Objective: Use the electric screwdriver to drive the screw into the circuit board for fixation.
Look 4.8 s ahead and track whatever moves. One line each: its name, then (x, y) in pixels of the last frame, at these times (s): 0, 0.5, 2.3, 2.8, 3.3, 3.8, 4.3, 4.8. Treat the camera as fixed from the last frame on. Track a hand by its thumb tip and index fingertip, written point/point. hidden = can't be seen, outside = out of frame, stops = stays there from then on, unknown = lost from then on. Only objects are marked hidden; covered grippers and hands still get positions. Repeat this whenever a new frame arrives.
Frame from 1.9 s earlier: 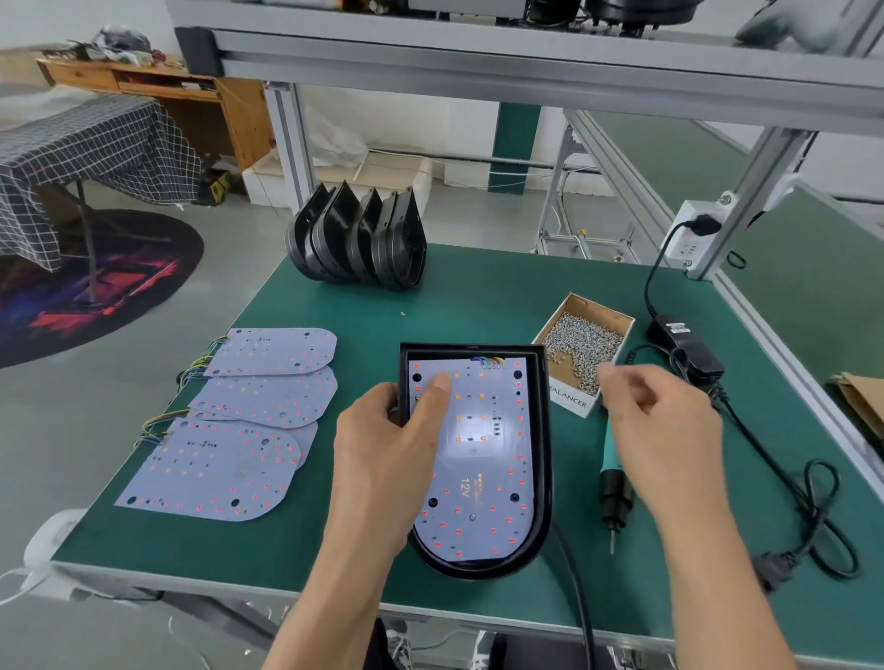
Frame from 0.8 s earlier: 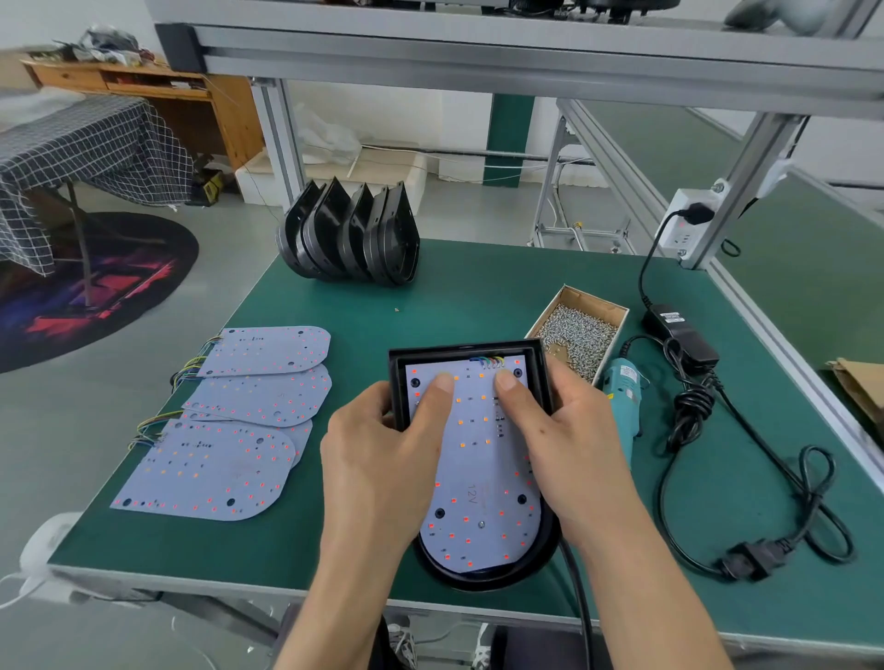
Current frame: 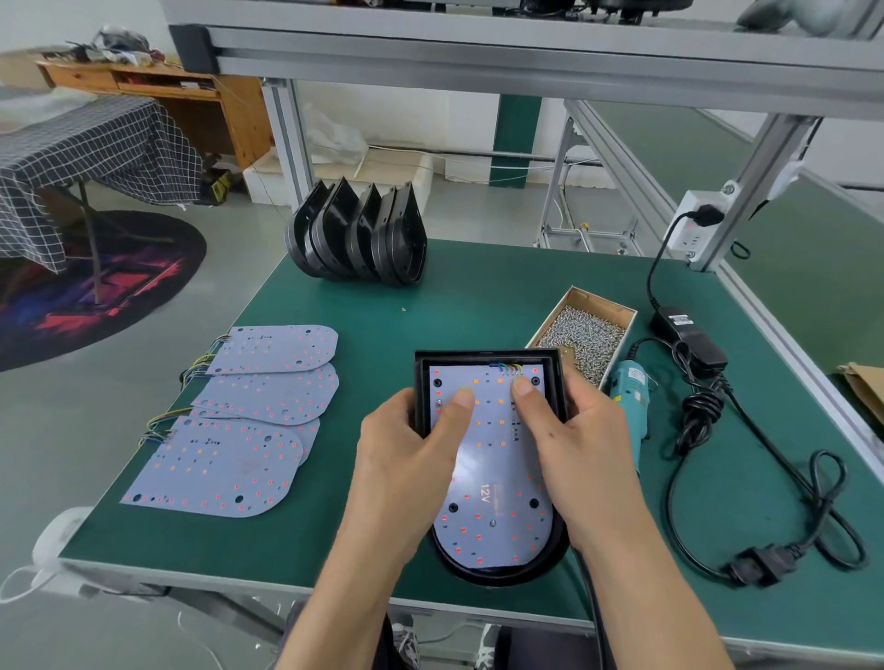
teal electric screwdriver: (631, 426) (618, 439) hidden hidden (641, 349) (638, 365) stops
left hand: (467, 393)/(458, 423) (447, 413)/(450, 427) (454, 410)/(438, 442) (454, 409)/(435, 443) (451, 410)/(432, 444) stops
right hand: (519, 376)/(510, 375) (604, 387)/(620, 386) unknown

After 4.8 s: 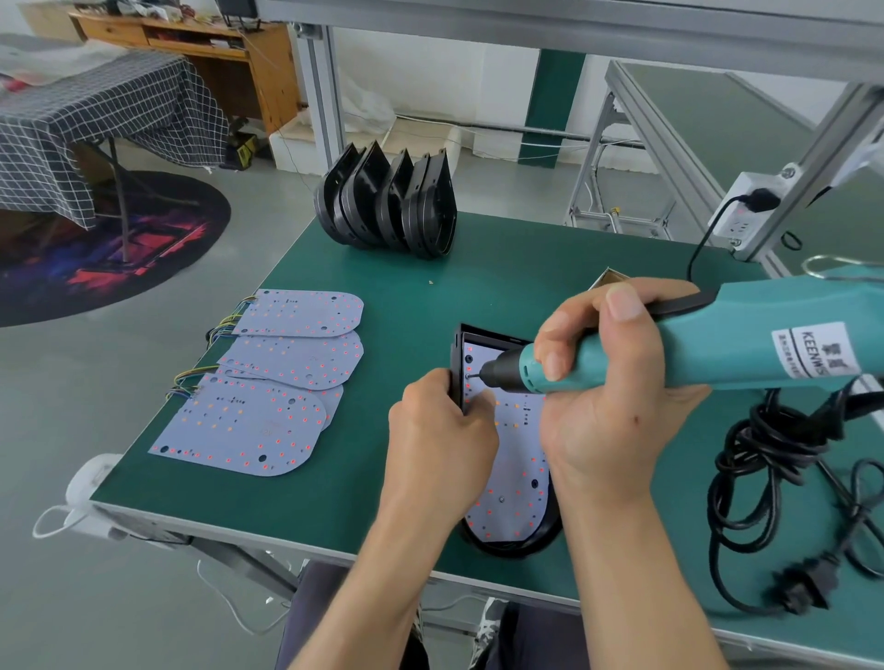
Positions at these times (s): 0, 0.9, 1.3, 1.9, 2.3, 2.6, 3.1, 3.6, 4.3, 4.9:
black casing with fitted LED board: (510, 442) (517, 435) (551, 435) stops
teal electric screwdriver: (711, 341) (743, 372) (714, 409) (711, 410) (710, 413) (709, 412) (764, 388) (737, 365) (737, 369) (725, 374)
small silver screw: hidden hidden hidden hidden hidden hidden hidden (553, 357) (557, 362) (562, 373)
left hand: (478, 388)/(456, 421) (496, 382)/(476, 419) (566, 309)/(564, 318) (585, 326)/(597, 324) (587, 323)/(593, 322) (604, 308)/(592, 313) (597, 285)/(583, 328) (538, 332)/(553, 369) (544, 342)/(559, 373) (545, 351)/(552, 363)
right hand: (608, 288)/(615, 307) (742, 314)/(729, 332) (729, 356)/(715, 370) (719, 362)/(708, 377) (712, 365)/(705, 380) (706, 363)/(701, 379) (794, 334)/(778, 350) (788, 305)/(768, 321) (783, 309)/(766, 324) (760, 313)/(748, 331)

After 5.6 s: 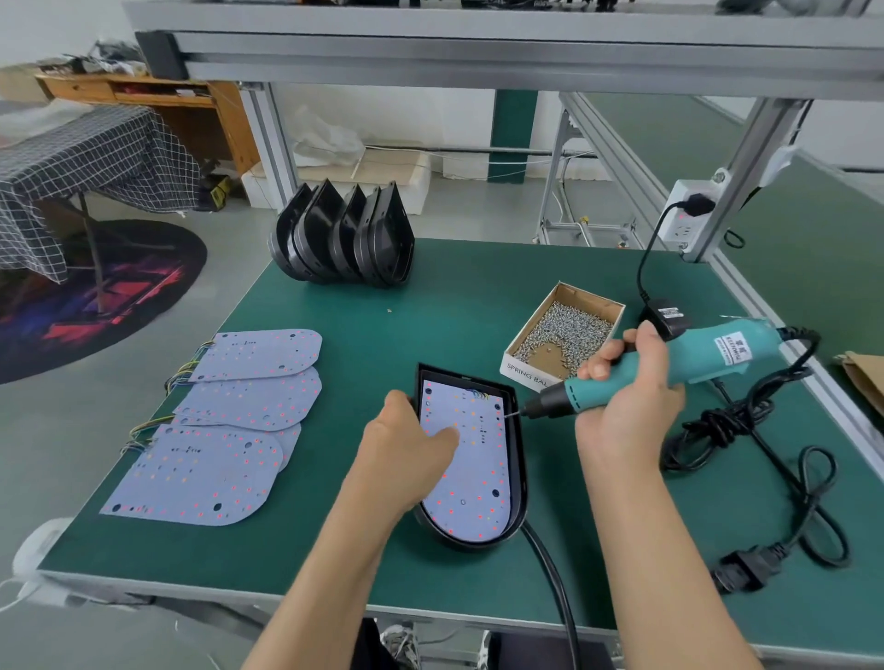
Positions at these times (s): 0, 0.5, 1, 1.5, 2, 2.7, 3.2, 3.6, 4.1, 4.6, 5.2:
black casing with fitted LED board: (470, 456) (474, 457) (474, 458) (474, 459) (475, 459) (472, 459) (462, 451) (452, 420) (432, 368) (434, 371) (485, 449)
teal electric screwdriver: (660, 365) (658, 356) (652, 359) (638, 355) (632, 353) (627, 352) (636, 376) (623, 424) stops
left hand: (451, 426)/(419, 425) (445, 422)/(418, 411) (443, 421)/(416, 414) (442, 423)/(419, 417) (440, 422)/(417, 418) (438, 424)/(415, 420) (436, 421)/(417, 411) (428, 389)/(406, 372) (411, 336)/(384, 311) (390, 354)/(400, 341) (414, 359)/(444, 367)
right hand: (630, 324)/(627, 345) (617, 318)/(620, 339) (611, 320)/(609, 345) (595, 319)/(600, 331) (586, 321)/(591, 333) (587, 319)/(582, 331) (631, 329)/(631, 344) (611, 409)/(642, 411) (530, 449)/(547, 439) (539, 431)/(511, 441) (640, 390)/(603, 401)

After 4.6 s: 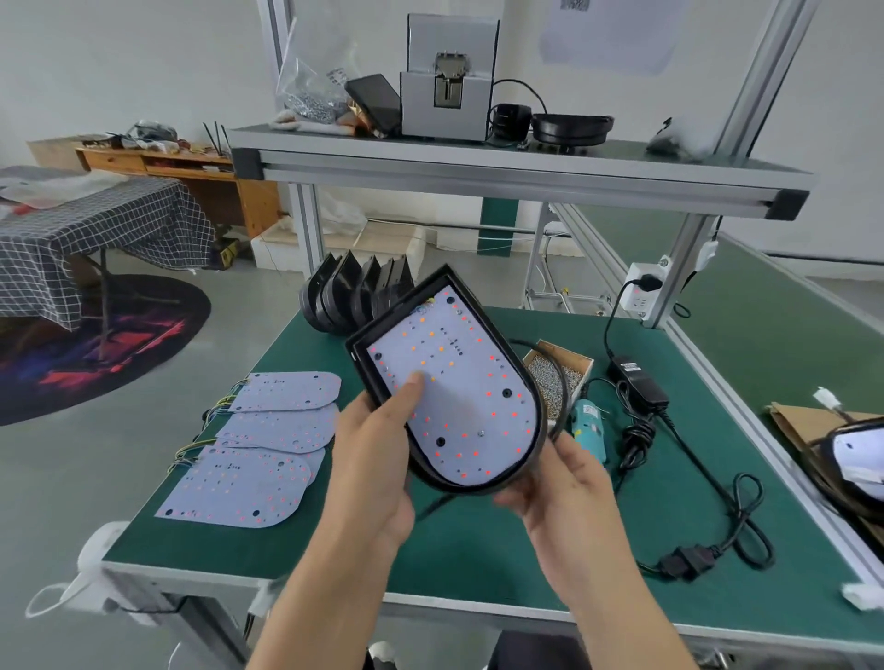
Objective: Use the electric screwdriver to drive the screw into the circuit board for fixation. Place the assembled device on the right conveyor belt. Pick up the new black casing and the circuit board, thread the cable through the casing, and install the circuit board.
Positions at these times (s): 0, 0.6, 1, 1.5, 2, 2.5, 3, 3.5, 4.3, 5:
black casing with fitted LED board: (453, 384) (492, 421) (531, 443) (609, 472) (648, 457) outside outside outside outside hidden
left hand: (419, 377)/(425, 369) (441, 376)/(460, 381) (494, 378)/(507, 377) (563, 415)/(572, 410) (580, 403)/(591, 401) (758, 467)/(714, 427) (469, 452)/(483, 439) (421, 448)/(436, 452) (397, 451)/(404, 470) (381, 449)/(380, 482)
right hand: (523, 439)/(502, 445) (590, 404)/(564, 409) (646, 398)/(679, 347) (650, 406)/(629, 423) (745, 465)/(650, 431) outside outside outside (561, 466)/(556, 438) (412, 342)/(404, 359)

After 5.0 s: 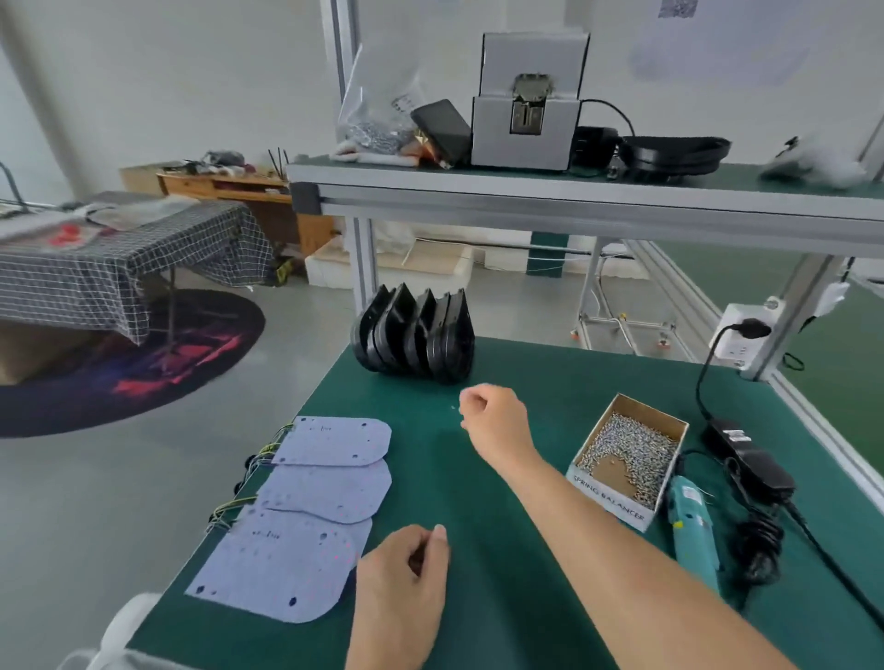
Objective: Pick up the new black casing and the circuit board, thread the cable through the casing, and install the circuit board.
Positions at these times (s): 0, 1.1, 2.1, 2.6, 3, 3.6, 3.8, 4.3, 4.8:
empty black plastic casing: (454, 337) (495, 422) (514, 548) stops
white LED circuit board with cable: (333, 441) (333, 441) (333, 441) hidden hidden hidden hidden (614, 579) (621, 535)
right hand: (473, 396)/(462, 416) (492, 468)/(495, 475) unknown

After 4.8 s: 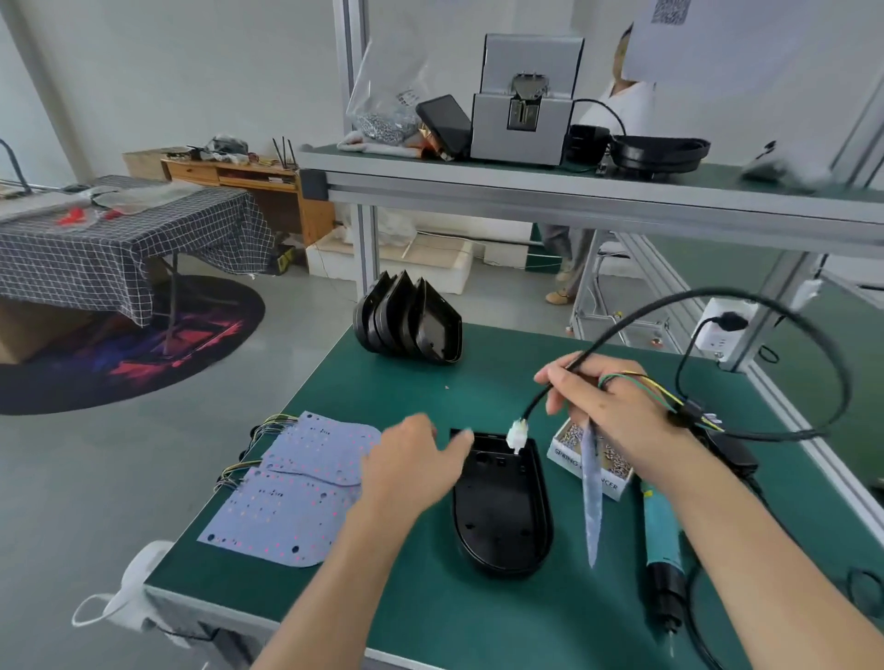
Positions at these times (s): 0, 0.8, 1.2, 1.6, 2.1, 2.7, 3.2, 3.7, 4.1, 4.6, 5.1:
empty black plastic casing: (501, 503) (518, 487) (509, 461) (555, 440) (607, 332) (548, 426) (529, 466) (535, 482) (536, 483) (532, 482) (539, 488)
white LED circuit board with cable: (591, 490) (578, 520) (609, 592) (662, 574) (682, 491) (639, 561) (611, 566) (610, 592) (618, 592) (599, 581) (601, 574)
left hand: (467, 429)/(432, 439) (489, 459)/(489, 446) (466, 422)/(471, 421) (502, 441)/(513, 451) (492, 446)/(437, 376) (472, 360)/(519, 370) (490, 392)/(501, 385) (513, 399)/(524, 400) (507, 402)/(522, 404) (507, 398)/(516, 408) (516, 410)/(524, 416)
right hand: (551, 370)/(538, 383) (527, 409)/(522, 420) (527, 453)/(528, 464) (579, 409)/(562, 420) (627, 332)/(630, 357) (574, 405)/(572, 424) (552, 412)/(567, 382) (525, 426)/(527, 405) (537, 414)/(533, 404) (512, 407)/(528, 405) (525, 422)/(527, 433)

